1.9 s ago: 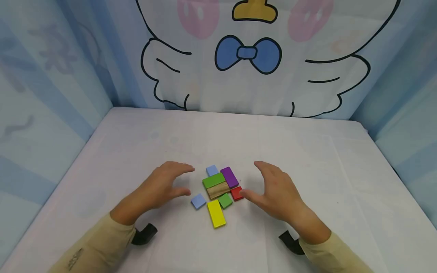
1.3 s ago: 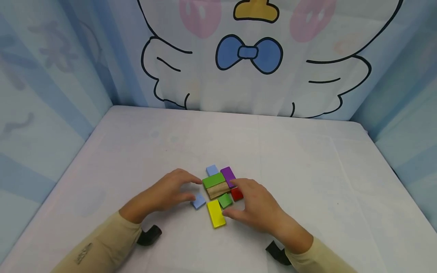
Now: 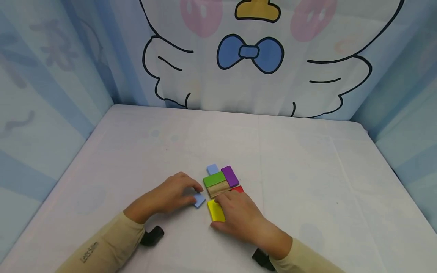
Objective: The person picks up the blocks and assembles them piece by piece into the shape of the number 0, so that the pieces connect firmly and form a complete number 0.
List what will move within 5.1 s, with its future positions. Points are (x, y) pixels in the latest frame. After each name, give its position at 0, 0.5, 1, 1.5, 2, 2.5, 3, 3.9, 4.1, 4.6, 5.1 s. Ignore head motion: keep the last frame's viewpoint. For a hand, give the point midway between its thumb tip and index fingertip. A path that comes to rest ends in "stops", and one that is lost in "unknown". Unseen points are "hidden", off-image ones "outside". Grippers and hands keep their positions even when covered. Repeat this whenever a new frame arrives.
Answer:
yellow rectangular block: (216, 212) (217, 209) (217, 209) (216, 208) (216, 208) (212, 212) (208, 214) stops
natural wood block: (218, 190) (218, 190) (218, 188) (215, 183) stops
green rectangular block: (214, 179) (214, 179) (214, 178) (211, 173) stops
light blue square block: (212, 169) (212, 169) (213, 168) (210, 163) stops
right hand: (215, 212) (221, 210) (223, 211) (223, 205) (222, 206) (218, 211) (215, 213) (213, 213) (213, 214) (213, 213) (225, 194)

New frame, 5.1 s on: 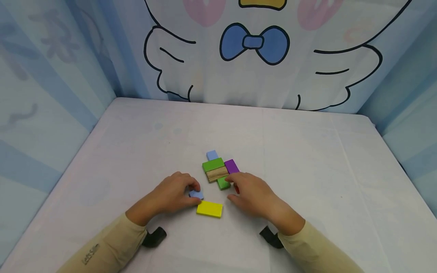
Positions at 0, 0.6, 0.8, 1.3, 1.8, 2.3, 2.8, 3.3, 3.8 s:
green square block: (224, 184) (224, 183) (223, 183) (223, 183) (225, 187) (227, 191) (227, 191) (227, 195) (227, 199)
right hand: (228, 188) (226, 184) (223, 183) (224, 182) (228, 188) (230, 193) (231, 191) (230, 195) (231, 199)

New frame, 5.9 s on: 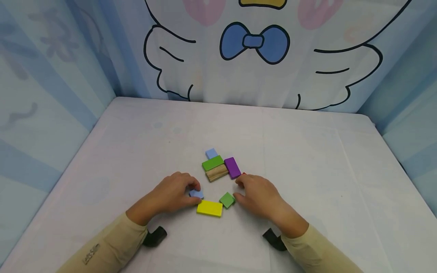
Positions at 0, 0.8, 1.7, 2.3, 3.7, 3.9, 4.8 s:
purple rectangular block: (232, 168) (232, 168) (232, 167) (233, 171) (233, 180) stops
right hand: (237, 188) (241, 180) (233, 164) (234, 167) (234, 179) stops

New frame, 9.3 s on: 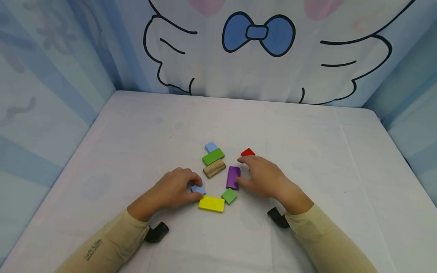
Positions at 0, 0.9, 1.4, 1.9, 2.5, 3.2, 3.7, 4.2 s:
red square block: (248, 152) (248, 154) (244, 156) (244, 156) (240, 155) (237, 156) stops
right hand: (238, 171) (250, 153) (247, 153) (246, 152) (242, 152) (238, 153) (237, 154) (236, 156)

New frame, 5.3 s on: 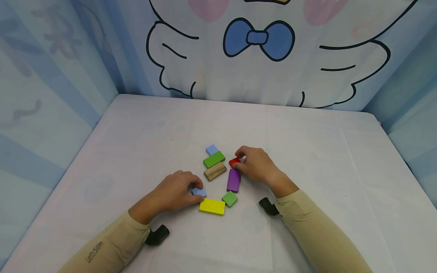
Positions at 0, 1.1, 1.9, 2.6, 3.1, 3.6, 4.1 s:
right hand: (236, 161) (235, 167) (231, 184) stops

